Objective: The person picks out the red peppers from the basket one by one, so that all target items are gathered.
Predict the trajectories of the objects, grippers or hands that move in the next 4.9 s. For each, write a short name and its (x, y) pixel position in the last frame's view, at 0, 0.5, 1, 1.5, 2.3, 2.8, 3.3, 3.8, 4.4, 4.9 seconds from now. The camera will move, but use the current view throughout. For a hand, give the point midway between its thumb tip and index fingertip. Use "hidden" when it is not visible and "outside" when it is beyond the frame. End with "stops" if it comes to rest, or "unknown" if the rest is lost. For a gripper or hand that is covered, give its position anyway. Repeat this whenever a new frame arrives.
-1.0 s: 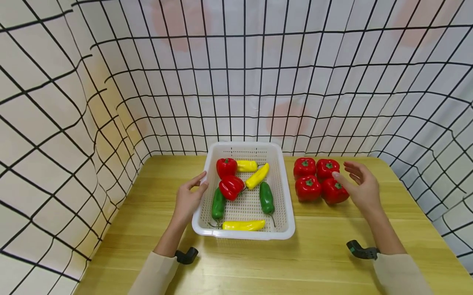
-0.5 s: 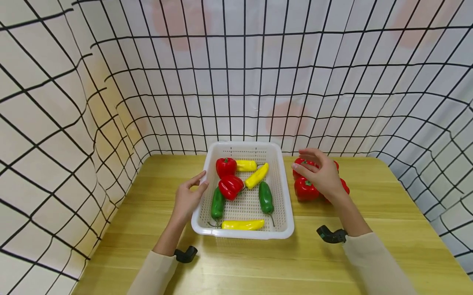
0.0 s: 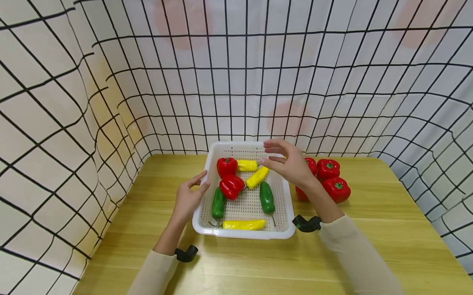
red bell pepper: (231, 187) (231, 187) (231, 187) (231, 187) (237, 189) (240, 183) (251, 176) (267, 176) (291, 180) (315, 193)
right hand: (265, 153) (241, 160) (236, 177) (236, 183) (239, 183) (240, 179) (249, 174) (266, 174) (292, 177) (316, 190)

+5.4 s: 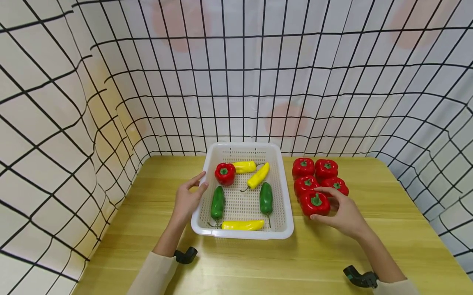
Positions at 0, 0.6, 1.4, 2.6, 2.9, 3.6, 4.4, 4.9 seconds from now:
right hand: (316, 201) (314, 207) (316, 205) (277, 163) (263, 158) (239, 160) (232, 170) (232, 173)

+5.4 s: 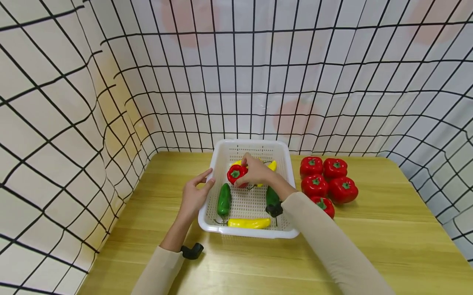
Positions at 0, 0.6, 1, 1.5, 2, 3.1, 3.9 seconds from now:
red bell pepper: (237, 175) (251, 166) (258, 165) (274, 170) (303, 177) (353, 201) (349, 211)
right hand: (241, 175) (250, 163) (259, 162) (276, 167) (305, 173) (354, 196) (351, 206)

